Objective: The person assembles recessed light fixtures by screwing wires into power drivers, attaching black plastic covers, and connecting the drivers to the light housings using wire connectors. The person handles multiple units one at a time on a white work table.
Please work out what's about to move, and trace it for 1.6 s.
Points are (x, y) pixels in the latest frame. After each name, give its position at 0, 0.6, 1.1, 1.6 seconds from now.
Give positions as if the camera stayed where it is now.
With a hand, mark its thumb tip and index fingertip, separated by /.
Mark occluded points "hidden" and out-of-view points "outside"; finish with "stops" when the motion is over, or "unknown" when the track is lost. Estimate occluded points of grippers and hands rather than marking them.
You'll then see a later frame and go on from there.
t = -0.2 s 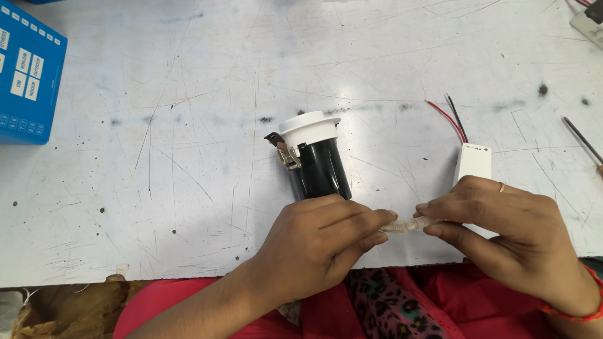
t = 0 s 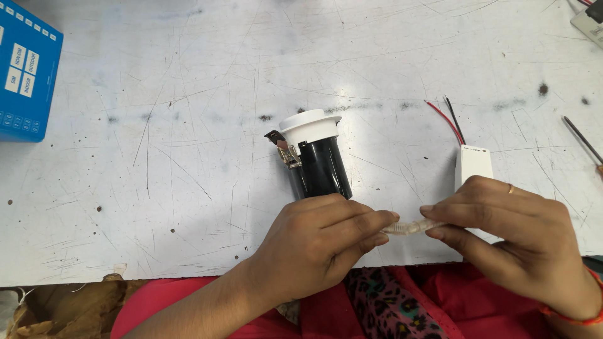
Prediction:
white power driver with red and black wires: (474, 169) (489, 186) (473, 177) (460, 176)
translucent wire connector: (409, 227) (405, 225) (401, 228) (397, 233)
left hand: (385, 244)/(396, 218) (389, 238)/(391, 218) (382, 242)/(383, 223) (382, 245)/(383, 232)
right hand: (443, 236)/(431, 211) (434, 240)/(429, 213) (434, 236)/(421, 211) (425, 239)/(415, 218)

